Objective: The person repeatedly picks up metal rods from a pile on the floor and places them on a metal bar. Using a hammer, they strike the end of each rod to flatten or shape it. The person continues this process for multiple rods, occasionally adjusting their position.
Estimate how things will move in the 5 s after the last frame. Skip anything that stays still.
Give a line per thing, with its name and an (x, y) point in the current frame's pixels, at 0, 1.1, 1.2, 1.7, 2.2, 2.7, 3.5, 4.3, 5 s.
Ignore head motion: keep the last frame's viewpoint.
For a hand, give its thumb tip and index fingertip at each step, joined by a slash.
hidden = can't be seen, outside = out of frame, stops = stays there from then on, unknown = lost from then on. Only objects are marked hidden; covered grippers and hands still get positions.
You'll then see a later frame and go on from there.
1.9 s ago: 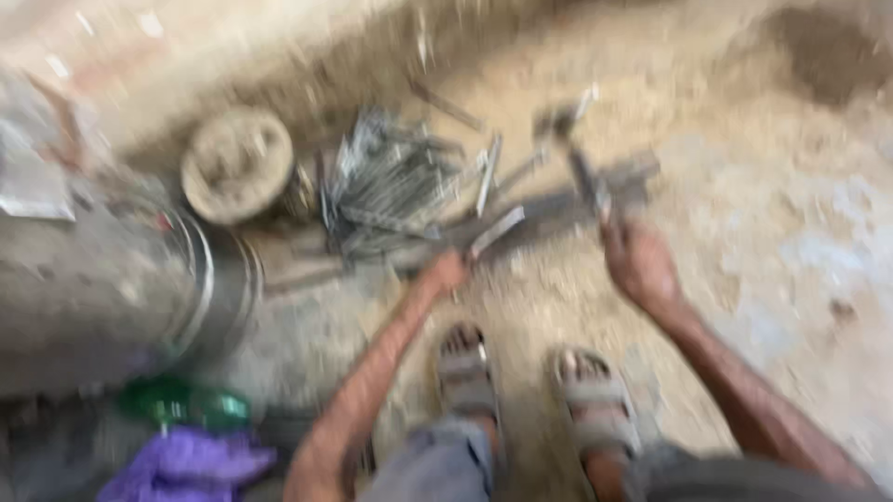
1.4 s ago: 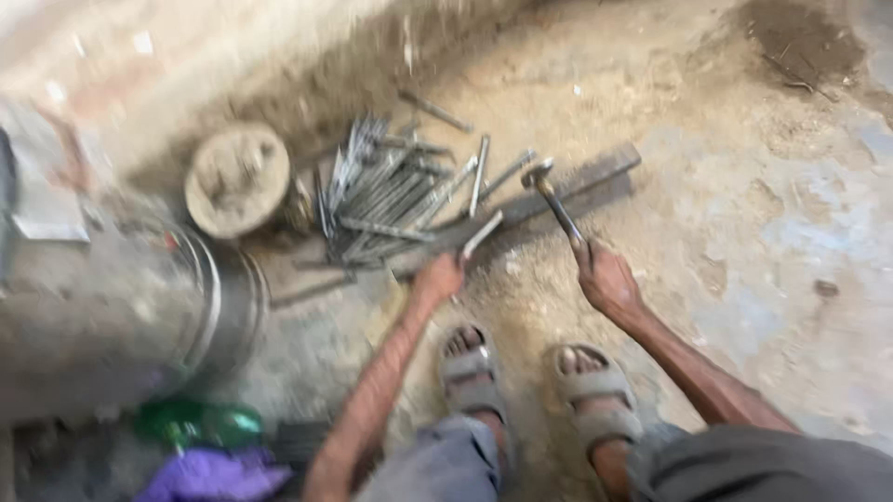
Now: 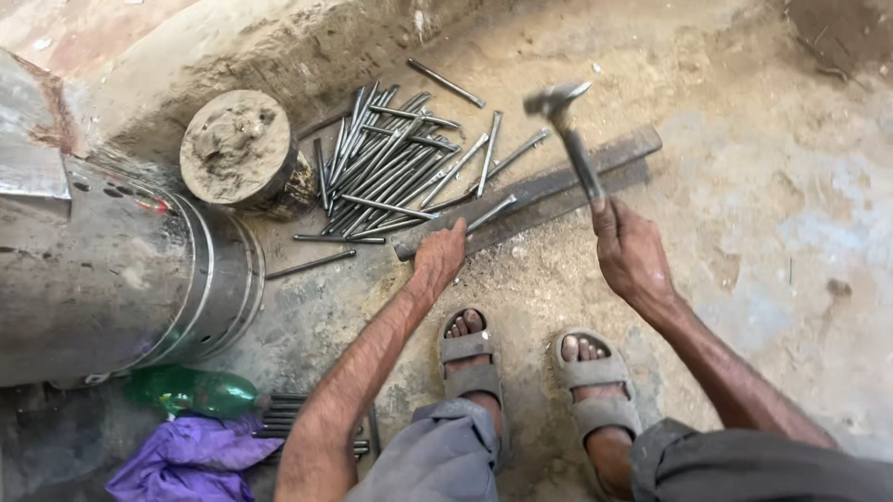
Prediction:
claw hammer: (576, 151) (554, 217) (554, 217) (552, 219) (553, 148) (562, 169) (541, 227) (531, 228) (564, 220)
steel rod with flattened tip: (488, 215) (483, 214) (485, 215) (484, 215) (486, 215) (488, 217) (472, 222) (472, 222) (463, 270)
left hand: (465, 235)/(459, 233) (457, 235)/(451, 231) (451, 236)/(450, 232) (461, 235)/(449, 234) (452, 235)/(450, 235) (455, 236)/(450, 237) (441, 240)/(441, 229) (443, 239)/(441, 239) (471, 264)/(459, 254)
right hand: (602, 211)/(600, 226) (572, 245)/(581, 270) (574, 248)/(583, 272) (574, 247)/(584, 273) (594, 212)/(588, 230) (591, 223)/(593, 240) (559, 252)/(571, 273) (557, 258)/(570, 280) (582, 252)/(588, 272)

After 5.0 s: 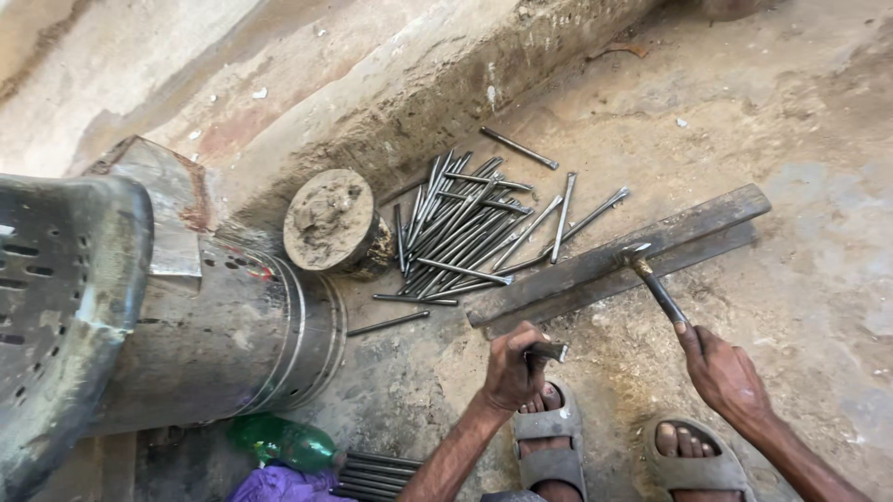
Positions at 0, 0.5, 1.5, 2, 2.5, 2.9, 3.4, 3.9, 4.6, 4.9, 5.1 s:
claw hammer: (657, 289) (654, 288) (642, 292) (666, 268) (635, 287) (648, 271) (644, 284) (639, 284) (655, 291) stops
steel rod with flattened tip: (541, 351) (554, 348) (576, 292) (575, 293) (577, 293) (579, 296) (568, 351) (565, 385) (585, 298) (585, 287) (585, 285)
left hand: (551, 344)/(537, 335) (563, 346)/(552, 334) (562, 321)/(560, 322) (562, 317)/(558, 322) (565, 322)/(561, 318) (566, 321)/(563, 324) (564, 364)/(564, 353) (565, 389)/(572, 377) (563, 320)/(551, 311) (562, 319)/(553, 312) (563, 317)/(565, 322)
right hand: (681, 327)/(691, 348) (680, 328)/(688, 356) (673, 331)/(682, 353) (680, 324)/(680, 336) (660, 322)/(677, 340) (669, 325)/(676, 337) (668, 316)/(683, 332) (662, 318)/(674, 337) (685, 327)/(693, 351) (681, 324)/(686, 345) (684, 324)/(691, 342)

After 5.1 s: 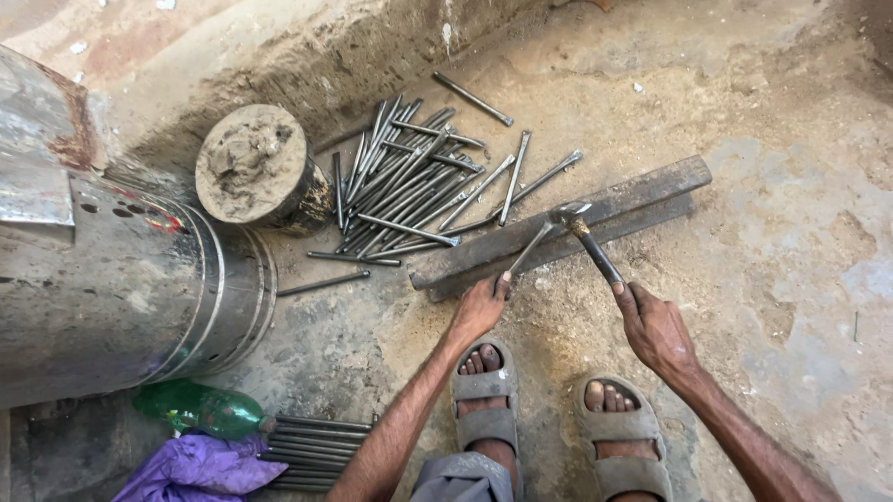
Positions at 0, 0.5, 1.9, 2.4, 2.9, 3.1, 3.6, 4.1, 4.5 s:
claw hammer: (593, 250) (597, 242) (611, 252) (587, 247) (593, 251) (582, 245) (598, 266) (572, 258) (611, 251)
steel rod with flattened tip: (529, 248) (529, 249) (515, 253) (520, 245) (520, 244) (518, 245) (518, 245) (511, 252) (508, 238)
left hand: (506, 279)/(506, 284) (509, 278)/(504, 284) (507, 278)/(494, 270) (487, 280)/(485, 276) (485, 278)/(484, 275) (483, 284)/(484, 277) (484, 281)/(483, 277) (489, 280)/(484, 277) (482, 266)/(475, 266)
right hand: (619, 289)/(622, 306) (625, 286)/(628, 303) (633, 287)/(640, 308) (612, 281)/(617, 296) (616, 276)/(616, 297) (611, 286)/(616, 303) (618, 302)/(616, 324) (605, 294)/(608, 307) (630, 288)/(634, 308)

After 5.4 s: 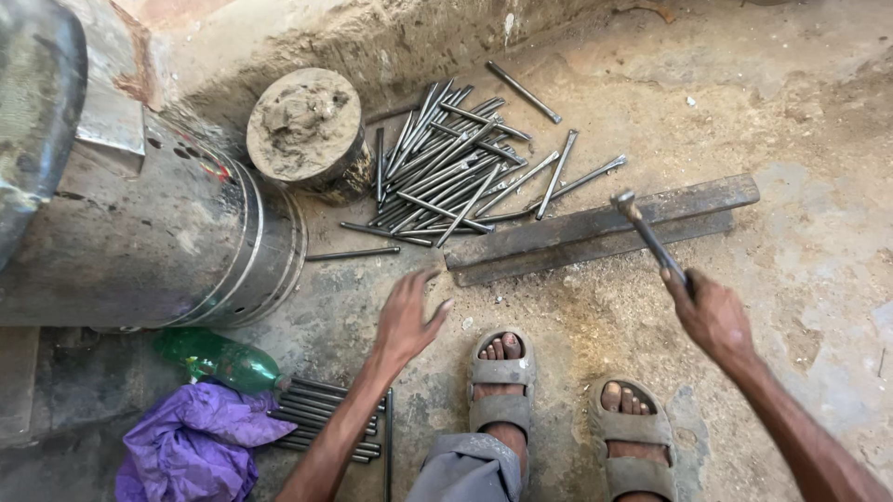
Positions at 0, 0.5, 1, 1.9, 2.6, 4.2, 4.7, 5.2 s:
claw hammer: (650, 240) (620, 192) (621, 194) (736, 204) (738, 223) hidden hidden (704, 230)
left hand: (453, 307)/(431, 268) (499, 246)/(507, 228) (500, 257)/(508, 229) (499, 258)/(505, 232) (503, 259)/(511, 233) (316, 422)/(313, 395) (353, 414)/(362, 378) (397, 336)/(384, 325)
right hand: (663, 278)/(678, 295) (660, 222)/(675, 201) (656, 223)/(674, 199) (767, 231)/(772, 271) (768, 260)/(769, 305) unknown

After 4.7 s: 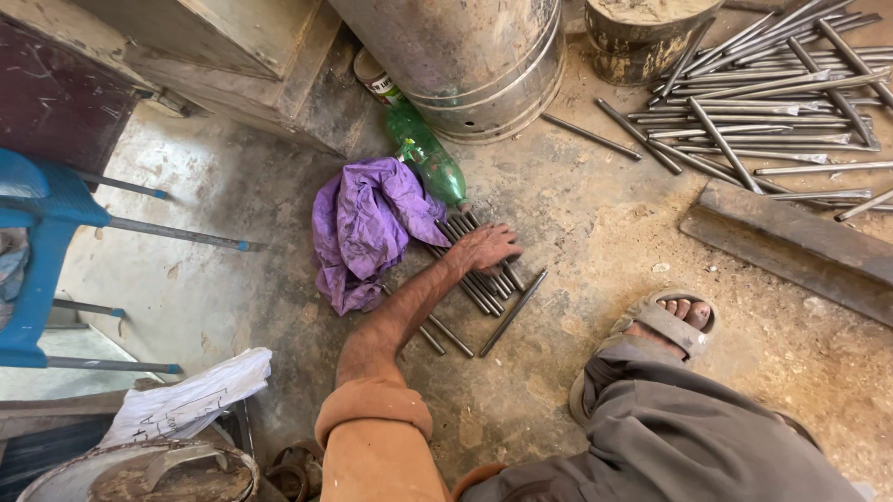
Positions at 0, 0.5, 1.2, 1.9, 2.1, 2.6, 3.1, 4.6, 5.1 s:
steel rod: hidden (626, 233) (828, 293) (824, 262) (813, 267) (797, 270) (813, 272) (821, 268) (843, 273)
left hand: (498, 274)/(524, 251) (616, 235)/(607, 217) (799, 275)/(790, 270) (773, 252)/(765, 251) (757, 270)/(743, 268) (730, 267)/(717, 252) (743, 277)/(700, 273) (755, 270)/(711, 261) (777, 274)/(728, 263)

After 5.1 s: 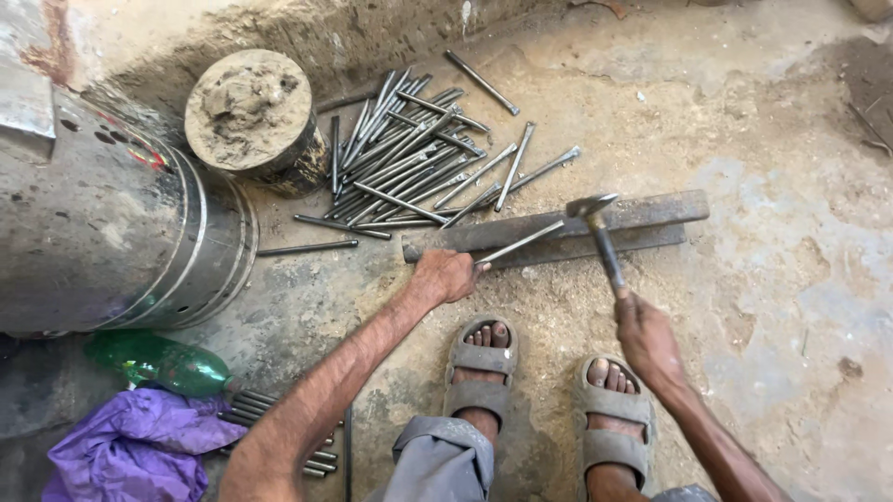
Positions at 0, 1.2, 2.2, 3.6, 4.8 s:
claw hammer: (604, 251) (604, 249) (590, 267) (600, 239) (595, 267)
left hand: (486, 270)/(459, 280) (476, 271)/(450, 274) (474, 260)/(461, 259) (473, 257)/(468, 254) (466, 260)/(463, 255)
right hand: (617, 294)/(607, 310) (624, 295)/(619, 310) (609, 309)/(602, 336) (628, 282)/(623, 308) (616, 292)/(615, 312)

